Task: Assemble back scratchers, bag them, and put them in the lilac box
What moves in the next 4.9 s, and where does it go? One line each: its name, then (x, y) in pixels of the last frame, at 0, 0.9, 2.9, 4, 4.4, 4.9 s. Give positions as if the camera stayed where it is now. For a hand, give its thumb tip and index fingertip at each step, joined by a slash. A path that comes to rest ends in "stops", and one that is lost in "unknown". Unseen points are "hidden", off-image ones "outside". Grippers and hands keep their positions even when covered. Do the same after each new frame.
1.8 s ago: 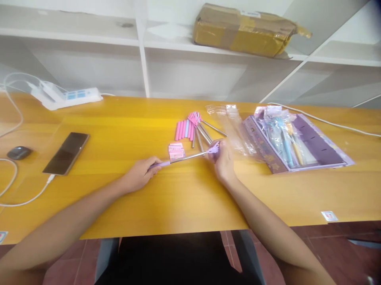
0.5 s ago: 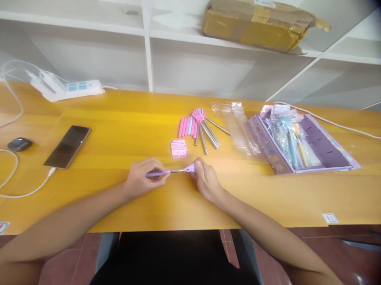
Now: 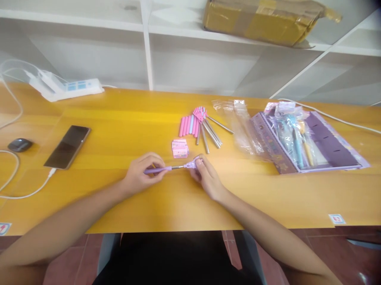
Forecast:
purple telescopic back scratcher: (171, 168) (180, 182) (306, 170) (273, 144) (193, 169) (177, 179)
left hand: (167, 171)/(164, 169) (176, 190)/(169, 197) (178, 191)/(170, 196) (177, 185)/(167, 194) (174, 190)/(160, 200) (175, 187)/(162, 196)
right hand: (198, 158)/(196, 169) (188, 172)/(171, 169) unknown

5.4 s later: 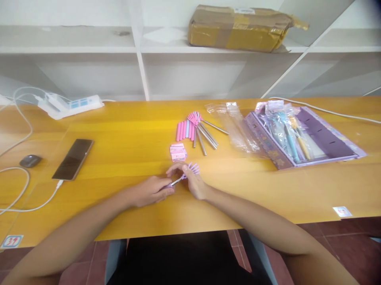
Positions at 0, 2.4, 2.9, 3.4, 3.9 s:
purple telescopic back scratcher: (177, 180) (234, 147) (171, 178) (175, 178) (174, 178)
left hand: (175, 189)/(168, 197) (174, 183)/(164, 194) stops
right hand: (185, 165)/(168, 175) (313, 62)/(263, 112) (189, 159)/(173, 176) (175, 165)/(171, 178) (179, 164)/(171, 178)

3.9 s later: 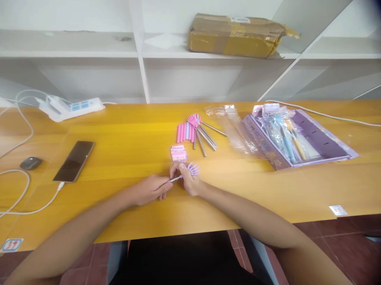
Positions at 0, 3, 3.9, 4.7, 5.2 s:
purple telescopic back scratcher: (176, 179) (262, 146) (175, 176) (178, 176) (176, 173)
clear plastic sleeve bag: hidden hidden hidden (236, 129) (230, 123)
right hand: (181, 164)/(172, 178) outside/(309, 94) (195, 161)/(186, 170) (228, 142)/(236, 134) (231, 137)/(240, 125)

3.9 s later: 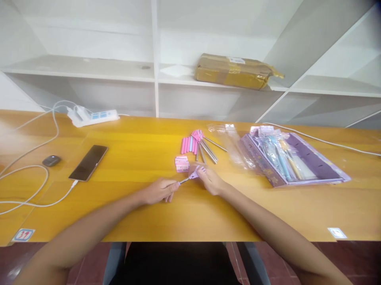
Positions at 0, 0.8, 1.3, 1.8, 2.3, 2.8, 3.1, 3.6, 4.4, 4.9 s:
purple telescopic back scratcher: (180, 182) (183, 183) (181, 180) (175, 177) (177, 170) (193, 164) (202, 163) (185, 172) (180, 174) (171, 165)
clear plastic sleeve bag: hidden (237, 146) (232, 141) (167, 144) (164, 159) (160, 158) (149, 151) (143, 151) (149, 149) (143, 149)
left hand: (180, 184)/(171, 196) (179, 187)/(171, 198) (178, 184)/(173, 195) (177, 185)/(183, 176) (178, 186)/(177, 190) (173, 176)/(174, 182) (163, 162)/(163, 167) (157, 158)/(157, 163) (171, 173)/(172, 172) (162, 161)/(162, 163)
right hand: (199, 170)/(190, 179) (229, 157)/(237, 151) (232, 152)/(241, 143) (185, 177)/(191, 157) (183, 175)/(180, 166) (195, 162)/(193, 165) (202, 160)/(200, 163) (189, 175)/(187, 177) (187, 177)/(181, 177) (187, 174)/(188, 181)

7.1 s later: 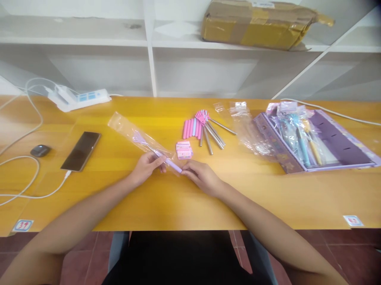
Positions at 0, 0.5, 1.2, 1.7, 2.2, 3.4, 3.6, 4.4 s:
clear plastic sleeve bag: (144, 142) (149, 143) (154, 148) (153, 147) (156, 144) (154, 146) (155, 146) (157, 148)
left hand: (165, 156)/(166, 160) (173, 168)/(172, 169) (172, 169)/(172, 171) (171, 164)/(169, 167) (176, 176)/(176, 177) (175, 180)/(179, 177) (175, 181)/(180, 179) (177, 183)/(178, 184)
right hand: (182, 172)/(183, 175) (181, 177)/(187, 177) (187, 172)/(188, 173) (185, 178)/(181, 176) (182, 177)/(182, 175) (178, 180)/(183, 175) (178, 179)/(183, 179) (179, 178)/(181, 182)

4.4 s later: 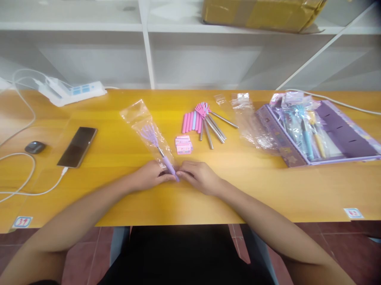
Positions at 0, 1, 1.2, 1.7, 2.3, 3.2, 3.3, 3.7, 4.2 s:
purple telescopic back scratcher: (160, 152) (180, 177) (178, 187) (177, 212) (176, 214) (177, 217) (177, 217) (177, 217) (180, 216)
clear plastic sleeve bag: (155, 143) (177, 176) (178, 188) (178, 211) (177, 213) (178, 216) (178, 216) (177, 216) (180, 215)
pink label card with white back: hidden hidden hidden hidden (184, 149) (187, 143) (190, 143) (174, 184) (181, 161)
right hand: (178, 174)/(179, 178) (180, 169)/(183, 172) (178, 179)/(182, 181) (189, 156)/(186, 156) (188, 154)/(188, 151) (196, 145)/(196, 146) (200, 143)/(199, 145) (181, 186)/(180, 183) (189, 163)/(186, 163)

